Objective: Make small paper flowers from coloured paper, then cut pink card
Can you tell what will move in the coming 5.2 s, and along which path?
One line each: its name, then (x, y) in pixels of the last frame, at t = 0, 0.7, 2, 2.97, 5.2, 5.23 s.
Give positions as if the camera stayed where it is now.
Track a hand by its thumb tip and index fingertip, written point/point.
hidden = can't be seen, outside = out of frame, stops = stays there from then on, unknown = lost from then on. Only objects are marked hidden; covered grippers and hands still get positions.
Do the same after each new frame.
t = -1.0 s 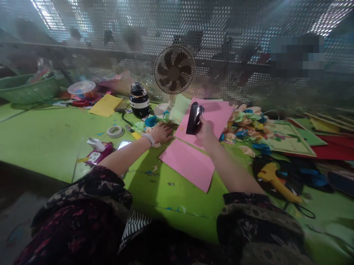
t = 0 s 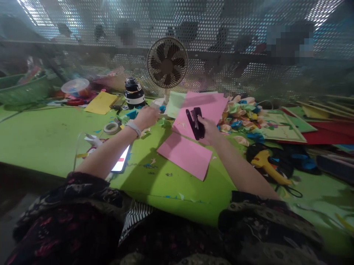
black stapler: (196, 123) (215, 138) (222, 140) stops
folded pink card: (185, 155) (190, 153) (183, 145) (181, 142) (184, 141) (185, 141)
yellow and black utility knife: (131, 131) (131, 131) (131, 131) (131, 131) (164, 115) (164, 115)
right hand: (196, 114)/(196, 120) (212, 135)/(213, 135) unknown

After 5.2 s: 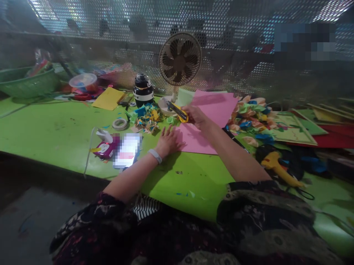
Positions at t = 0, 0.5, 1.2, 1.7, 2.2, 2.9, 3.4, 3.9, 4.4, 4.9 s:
folded pink card: (195, 140) (197, 142) (197, 142) (197, 142) (199, 141) (187, 139) stops
yellow and black utility knife: (178, 112) (206, 133) (202, 153) (207, 158) (221, 147) (222, 145) (232, 156) (227, 159) (234, 151) (213, 157)
small light green paper flower: (171, 121) (171, 116) (214, 104) hidden hidden hidden hidden hidden hidden hidden
left hand: (184, 143)/(179, 131) (171, 124)/(174, 121) (213, 111)/(210, 113) (225, 122)/(230, 114) (196, 132)/(196, 123) (195, 161)/(196, 146) (193, 162)/(197, 147) (193, 163)/(196, 148) (198, 155)/(193, 148) (203, 145)/(197, 157)
right hand: (184, 110)/(182, 113) (211, 134)/(205, 132) (203, 153)/(199, 150) (208, 159)/(200, 154) (226, 149)/(217, 146) (226, 154)/(225, 152) (231, 158)/(236, 163) (224, 163)/(229, 160) (230, 156)/(235, 154) (209, 162)/(213, 159)

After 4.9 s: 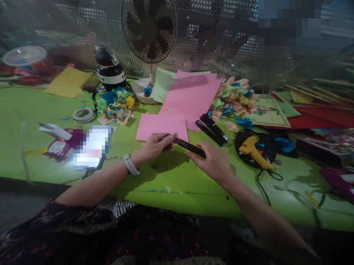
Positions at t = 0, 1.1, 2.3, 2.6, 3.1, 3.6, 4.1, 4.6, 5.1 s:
folded pink card: (162, 128) (162, 128) (162, 128) (161, 133) (162, 136) (162, 134) stops
yellow and black utility knife: (190, 147) (178, 153) (175, 147) (203, 137) (208, 141) (207, 147) (204, 145) stops
left hand: (178, 134)/(173, 148) (183, 145)/(185, 152) (172, 133)/(176, 135) (176, 160)/(174, 140) (178, 167)/(176, 144) (178, 166)/(177, 142) (178, 165)/(179, 142) stops
right hand: (186, 152)/(193, 148) (171, 160)/(175, 155) (169, 148)/(172, 142) (199, 141)/(198, 136) (205, 145)/(211, 149) (205, 151)/(211, 152) (202, 151)/(200, 144) (198, 149)/(194, 141) (201, 152)/(195, 143)

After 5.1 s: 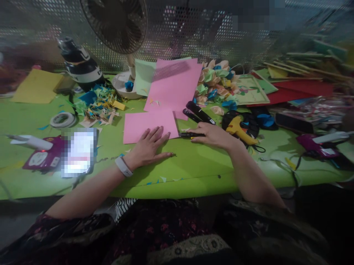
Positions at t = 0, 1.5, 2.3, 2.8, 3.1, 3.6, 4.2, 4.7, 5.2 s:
yellow and black utility knife: (192, 135) (169, 138) (161, 140) (161, 140) (159, 143) (161, 143) (163, 152) stops
stack of large pink sheets: (174, 85) (174, 85) (176, 69) (186, 54) (177, 79) (163, 92) stops
pile of coloured paper scraps: (100, 105) (100, 105) (100, 105) (100, 105) (100, 105) (100, 105) (107, 110) (103, 112) (102, 112)
left hand: (171, 155)/(171, 133) (173, 124)/(175, 127) (165, 127)/(169, 133) (165, 127)/(169, 133) (165, 128)/(167, 134) (167, 131)/(169, 138) (173, 140)/(169, 148) (173, 140)/(168, 149) unknown
right hand: (191, 140)/(185, 132) (186, 118)/(188, 118) (196, 63)/(198, 62) (198, 61)/(201, 60) (189, 87)/(189, 92) (134, 100)/(132, 90) (105, 113)/(100, 112) (97, 101)/(95, 99) (90, 102)/(91, 101)

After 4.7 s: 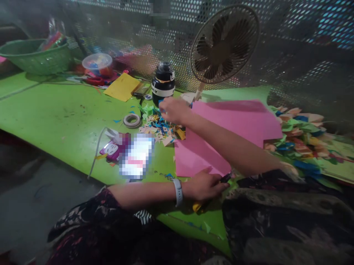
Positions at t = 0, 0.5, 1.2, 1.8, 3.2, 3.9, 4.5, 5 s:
yellow and black utility knife: (211, 193) (210, 192) (209, 190) (210, 174) (194, 144) (207, 159) (207, 182) (203, 187)
black-handled scissors: hidden hidden (150, 133) (174, 104) (225, 121) (231, 164) (235, 154) (224, 157)
right hand: (164, 114)/(162, 111) (158, 113)/(158, 111) (158, 139)/(153, 135) (176, 85)/(179, 89) (240, 134)/(237, 131) (233, 158)/(224, 164) (236, 156)/(236, 164) (226, 160)/(225, 167)

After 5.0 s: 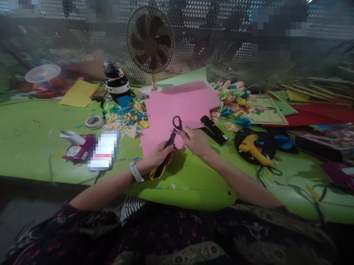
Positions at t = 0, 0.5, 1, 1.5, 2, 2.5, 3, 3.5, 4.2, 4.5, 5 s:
left hand: (176, 145)/(174, 149) (175, 142)/(173, 146) (176, 144)/(173, 148) (175, 144)/(173, 149) (175, 145)/(174, 148) (175, 145)/(174, 148) (174, 141)/(172, 141) (177, 144)/(170, 145) (176, 146)/(170, 147) (176, 146)/(171, 147) (179, 146)/(175, 142)
right hand: (179, 131)/(182, 138) (179, 129)/(184, 138) (176, 133)/(180, 140) (178, 132)/(180, 137) (176, 134)/(181, 137) (176, 134)/(180, 138) (185, 128)/(189, 134) (178, 133)/(183, 137) (176, 138)/(181, 141) (177, 136)/(181, 139) (181, 131)/(185, 137)

